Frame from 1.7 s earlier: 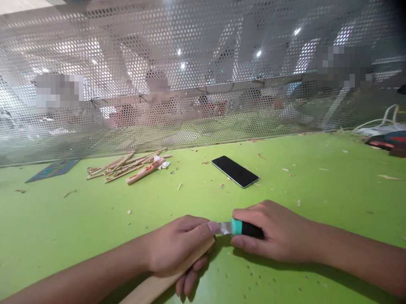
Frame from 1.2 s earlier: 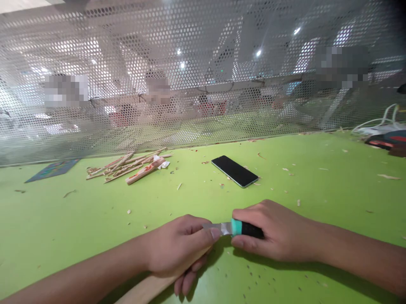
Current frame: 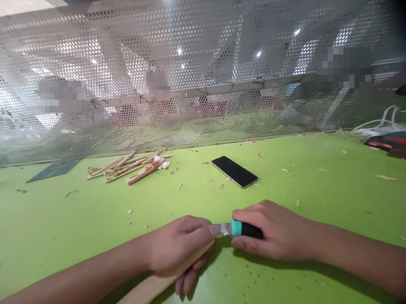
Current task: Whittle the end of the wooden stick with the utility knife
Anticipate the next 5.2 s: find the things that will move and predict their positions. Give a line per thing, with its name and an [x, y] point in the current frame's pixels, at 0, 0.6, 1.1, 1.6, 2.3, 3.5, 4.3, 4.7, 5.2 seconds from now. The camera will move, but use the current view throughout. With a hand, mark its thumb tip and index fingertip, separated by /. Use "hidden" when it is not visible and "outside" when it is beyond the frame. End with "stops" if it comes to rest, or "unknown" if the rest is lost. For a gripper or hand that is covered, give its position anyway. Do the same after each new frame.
left hand: [228, 226]/[206, 260] [231, 232]/[207, 257] [230, 229]/[206, 258] [229, 226]/[207, 257] [229, 232]/[207, 258] [230, 236]/[207, 257] [231, 230]/[206, 258] [229, 227]/[207, 258] [229, 226]/[207, 257]

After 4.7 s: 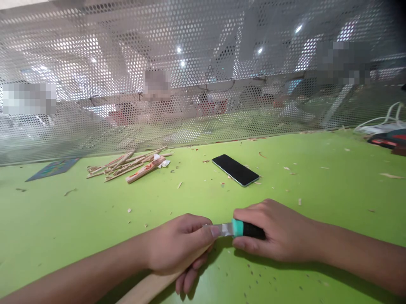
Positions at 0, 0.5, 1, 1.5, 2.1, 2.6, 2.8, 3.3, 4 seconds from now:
left hand: [230, 226]/[207, 257] [231, 225]/[207, 256] [224, 222]/[206, 255] [226, 223]/[206, 255] [230, 233]/[207, 253] [230, 232]/[207, 252] [230, 226]/[208, 255] [230, 229]/[209, 251] [227, 234]/[207, 249]

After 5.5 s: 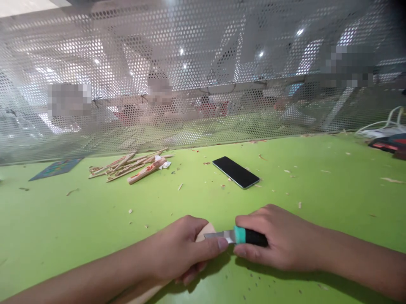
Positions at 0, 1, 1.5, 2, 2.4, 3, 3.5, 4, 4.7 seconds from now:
teal and black utility knife: [240, 235] [239, 209] [237, 229] [237, 227] [237, 231] [235, 210] [238, 229] [237, 222] [237, 228]
thick pale wooden stick: [204, 233] [172, 281] [168, 288] [204, 238] [203, 238] [207, 234] [204, 237] stops
left hand: [232, 248]/[207, 260] [226, 224]/[221, 227] [237, 248]/[225, 250] [234, 248]/[219, 252] [235, 241]/[216, 257] [228, 227]/[212, 266] [233, 238]/[216, 262] [226, 232]/[212, 265] [231, 235]/[214, 264]
right hand: [231, 255]/[253, 247] [228, 221]/[245, 229] [227, 246]/[248, 242] [226, 244]/[248, 240] [228, 251]/[251, 245] [225, 220]/[246, 233] [228, 246]/[252, 244] [226, 235]/[247, 238] [226, 242]/[249, 242]

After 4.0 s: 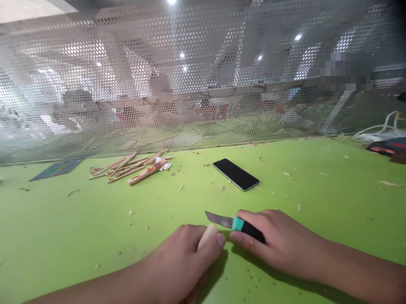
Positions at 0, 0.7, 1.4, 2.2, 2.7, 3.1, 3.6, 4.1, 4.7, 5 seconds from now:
teal and black utility knife: [237, 224] [237, 230] [238, 238] [239, 226] [238, 235] [235, 234] [237, 231] [231, 230] [233, 240] [232, 235]
thick pale wooden stick: [206, 237] [203, 237] [201, 239] [203, 235] [202, 245] [201, 242] [205, 244] [203, 238] [202, 247] [201, 242]
left hand: [226, 233]/[212, 267] [231, 236]/[214, 265] [233, 246]/[207, 266] [229, 248]/[214, 263] [237, 260]/[222, 253] [228, 241]/[217, 257] [244, 256]/[227, 252] [226, 229]/[216, 258] [240, 255]/[220, 261] [232, 245]/[212, 263]
right hand: [226, 236]/[247, 240] [227, 243]/[249, 243] [229, 255]/[250, 249] [228, 239]/[248, 240] [229, 251]/[249, 247] [224, 244]/[244, 246] [226, 246]/[244, 245] [220, 233]/[242, 241] [229, 256]/[241, 253] [225, 248]/[243, 251]

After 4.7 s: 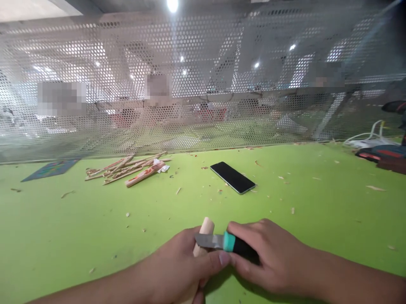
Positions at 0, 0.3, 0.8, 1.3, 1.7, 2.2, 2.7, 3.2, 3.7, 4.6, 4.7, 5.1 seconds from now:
teal and black utility knife: [229, 242] [228, 238] [230, 221] [229, 237] [230, 240] [228, 239] [232, 214] [232, 237] [230, 210] [231, 220] [232, 218] [233, 232]
thick pale wooden stick: [199, 250] [198, 245] [198, 241] [198, 244] [196, 247] [196, 244] [203, 236] [199, 245] [202, 238] [202, 239] [200, 238] [200, 242]
left hand: [236, 257]/[216, 264] [228, 248]/[208, 265] [227, 248]/[209, 260] [232, 248]/[209, 271] [232, 252]/[211, 268] [229, 243]/[208, 270] [225, 231]/[214, 261] [235, 248]/[220, 259] [224, 237]/[207, 261] [227, 241]/[209, 267] [225, 238]/[208, 266] [230, 243]/[211, 263]
right hand: [225, 258]/[237, 256] [221, 251]/[239, 253] [223, 232]/[239, 239] [221, 254]/[239, 252] [222, 260]/[240, 254] [220, 255]/[235, 252] [224, 222]/[239, 231] [224, 254]/[239, 248] [223, 218]/[237, 230] [222, 229]/[240, 235] [222, 229]/[241, 235] [223, 248]/[242, 245]

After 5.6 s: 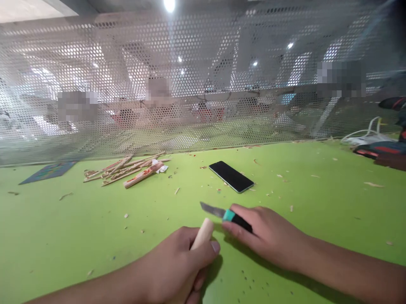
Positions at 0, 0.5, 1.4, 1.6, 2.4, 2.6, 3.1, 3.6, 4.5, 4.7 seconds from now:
teal and black utility knife: [228, 216] [232, 223] [233, 229] stops
right hand: [220, 225]/[238, 233] [222, 237]/[243, 237] [223, 244]/[242, 240] [224, 249]/[243, 243] stops

